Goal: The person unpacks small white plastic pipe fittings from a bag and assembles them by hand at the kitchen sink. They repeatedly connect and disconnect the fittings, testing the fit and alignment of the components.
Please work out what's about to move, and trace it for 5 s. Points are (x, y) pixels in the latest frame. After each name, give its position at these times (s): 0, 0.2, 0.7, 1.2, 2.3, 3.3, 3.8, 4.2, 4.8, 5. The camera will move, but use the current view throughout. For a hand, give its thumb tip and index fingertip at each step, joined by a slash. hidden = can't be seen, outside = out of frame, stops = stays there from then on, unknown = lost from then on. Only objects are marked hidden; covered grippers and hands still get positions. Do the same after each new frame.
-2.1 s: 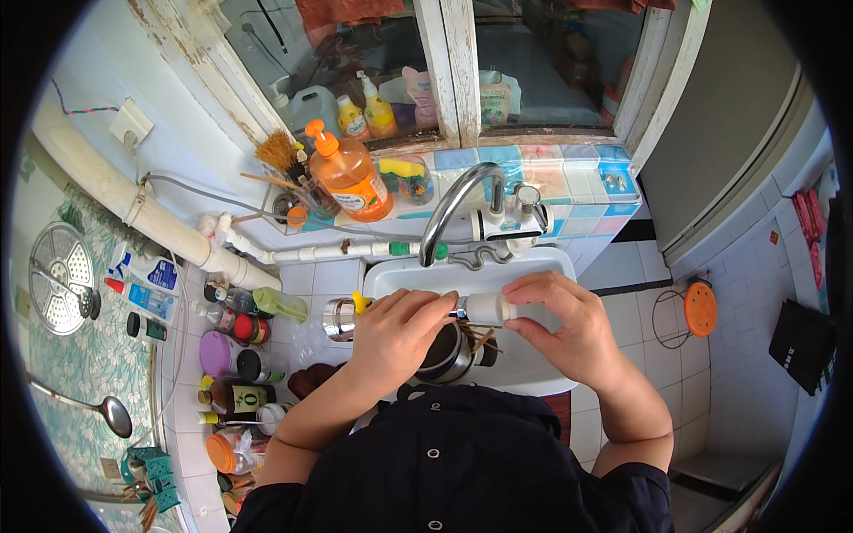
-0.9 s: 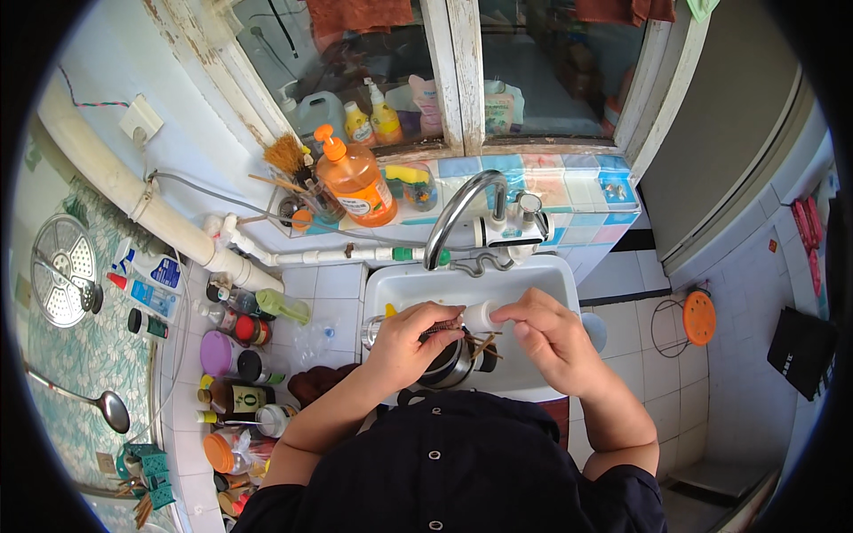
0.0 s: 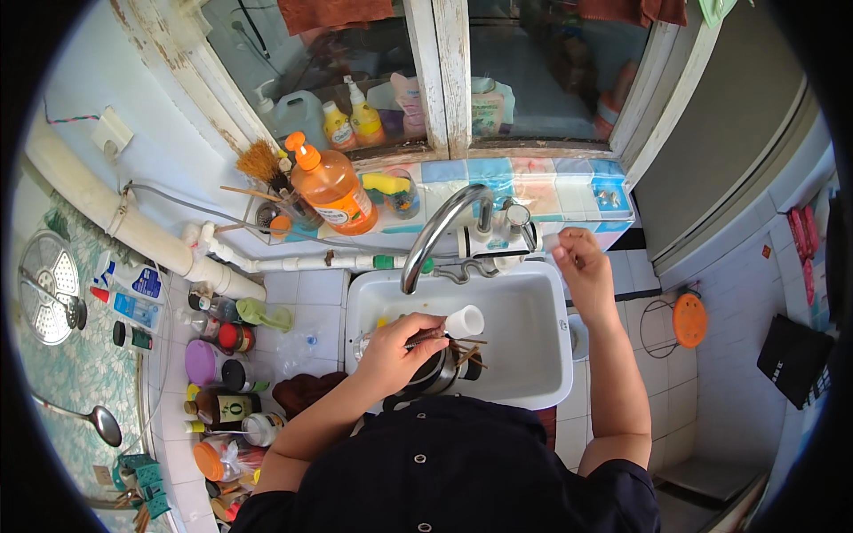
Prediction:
chrome faucet extender with white connector: (437, 330) (437, 334) (434, 340) (462, 348) (444, 366) (459, 371) (445, 372) (441, 380) (444, 376) (441, 372)
small white plastic adapter: (553, 243) (562, 204) hidden hidden hidden hidden hidden hidden hidden hidden
small white plastic adapter: hidden hidden (563, 201) (554, 299) hidden (481, 363) (475, 368) (474, 388) (478, 380) (472, 375)
left hand: (445, 343)/(440, 326) (443, 347)/(438, 328) (446, 349)/(436, 331) (470, 360)/(465, 342) (451, 380)/(446, 358) (458, 380)/(460, 359) (455, 379)/(451, 357) (448, 381)/(445, 369) (446, 377)/(440, 364) (442, 373)/(437, 362)
right hand: (555, 249)/(557, 243) (564, 211)/(570, 206) (557, 202)/(563, 194) (560, 303)/(550, 281) (476, 373)/(475, 356) (494, 338)/(463, 353) (491, 373)/(448, 347) (477, 396)/(447, 365) (471, 381)/(454, 376) (467, 376)/(451, 370)

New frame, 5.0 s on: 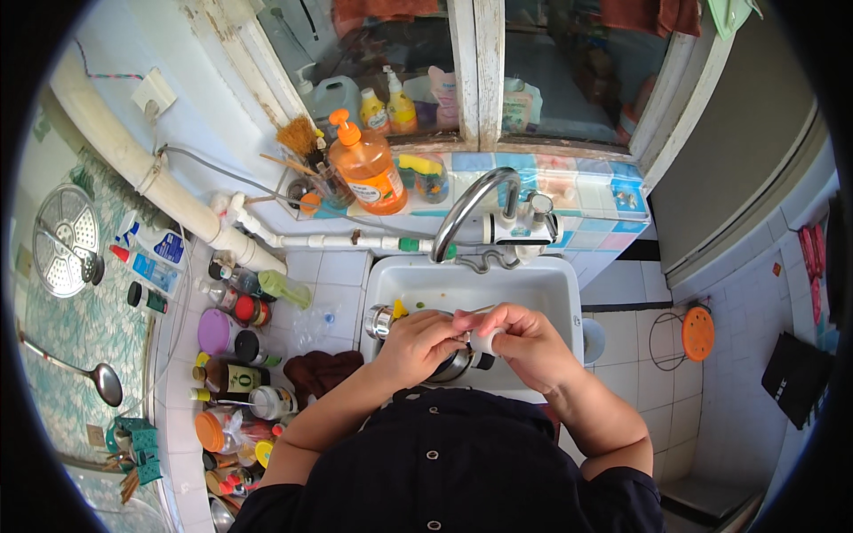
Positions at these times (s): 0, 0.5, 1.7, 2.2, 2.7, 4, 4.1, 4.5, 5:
chrome faucet extender with white connector: (464, 338) (439, 316) (443, 305) (436, 278) (438, 272) (421, 302) (423, 303) (426, 309) (434, 314)
small white plastic adapter: (494, 341) (464, 312) (456, 297) (443, 267) (444, 261) (452, 298) (457, 298) (460, 305) (462, 304)
left hand: (463, 343)/(459, 330) (442, 323)/(441, 307) (444, 311)/(440, 295) (439, 287)/(437, 271) (440, 282)/(441, 265) (420, 311)/(423, 292) (421, 312)/(424, 293) (426, 319)/(431, 298) (437, 325)/(436, 307)
right hand: (489, 343)/(475, 333) (457, 311)/(449, 301) (457, 295)/(452, 288) (472, 295)/(462, 285) (475, 293)/(464, 285) (442, 320)/(445, 305) (443, 317)/(448, 305) (447, 321)/(453, 309) (454, 321)/(454, 305)

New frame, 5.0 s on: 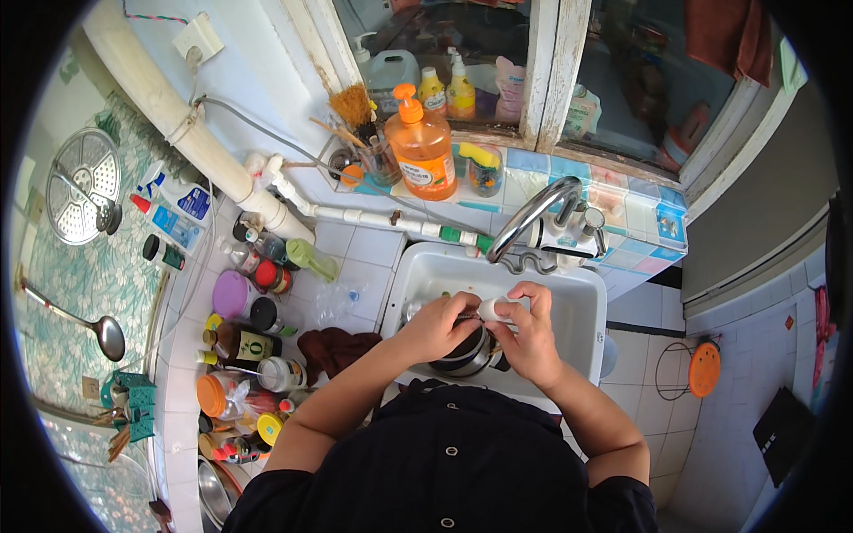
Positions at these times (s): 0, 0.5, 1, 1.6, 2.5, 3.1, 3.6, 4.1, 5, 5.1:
chrome faucet extender with white connector: (475, 313) (471, 304) (468, 316) (471, 307) (477, 272) (486, 270) (483, 289) (483, 309) (479, 287) (479, 287)
small white plastic adapter: (507, 308) (501, 304) (500, 312) (505, 308) (488, 256) (497, 251) (488, 271) (488, 305) (486, 265) (487, 265)
left hand: (474, 324)/(477, 305) (456, 309)/(472, 289) (474, 328)/(485, 301) (469, 316)/(485, 290) (484, 280)/(481, 253) (492, 271)/(500, 257) (487, 294)/(488, 272) (486, 313)/(488, 294) (486, 291)/(484, 273) (486, 288)/(484, 269)
right hand: (494, 323)/(500, 308) (491, 312)/(489, 311) (486, 324)/(494, 314) (488, 321)/(497, 311) (541, 296)/(535, 302) (523, 306)/(522, 288) (490, 308)/(500, 284) (482, 318)/(487, 294) (487, 310)/(489, 291) (491, 311)/(492, 292)

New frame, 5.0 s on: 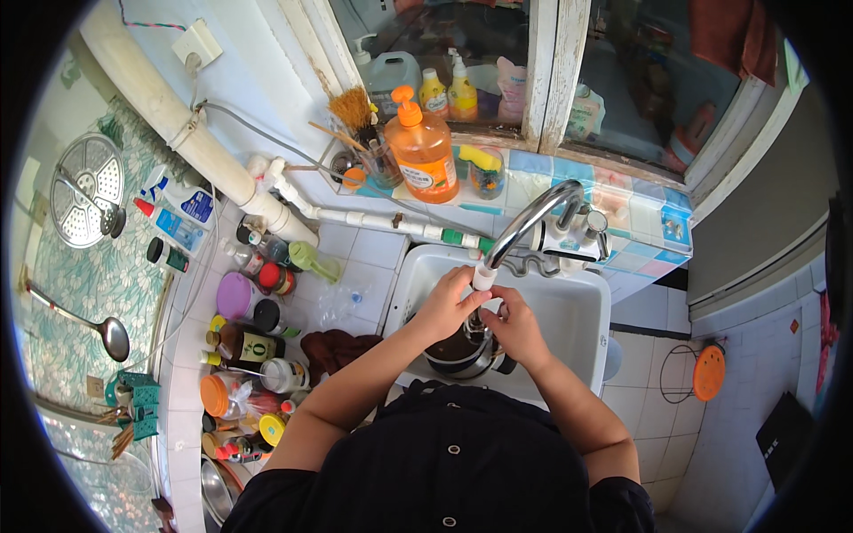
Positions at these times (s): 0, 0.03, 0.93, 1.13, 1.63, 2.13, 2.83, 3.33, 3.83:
chrome faucet extender with white connector: (480, 290) (480, 290) (459, 285) (448, 286) (458, 278) (467, 296) (458, 287) (470, 301) (467, 281)
small white plastic adapter: (486, 269) (488, 269) (501, 287) (491, 271) (496, 267) (499, 268) (496, 276) (496, 269) (493, 269)
left hand: (486, 295)/(485, 276) (487, 292)/(485, 273) (469, 288)/(467, 262) (456, 288)/(454, 265) (482, 271)/(487, 258) (488, 263)/(496, 255) (484, 277)/(489, 270) (482, 262)/(489, 265) (483, 282)/(478, 270)
right hand: (488, 313)/(490, 295) (492, 315)/(493, 295) (498, 297)/(507, 270) (488, 281)/(501, 252) (492, 273)/(507, 247) (504, 271)/(511, 245) (502, 275)/(507, 257) (493, 278)/(498, 261) (493, 283)/(496, 268)

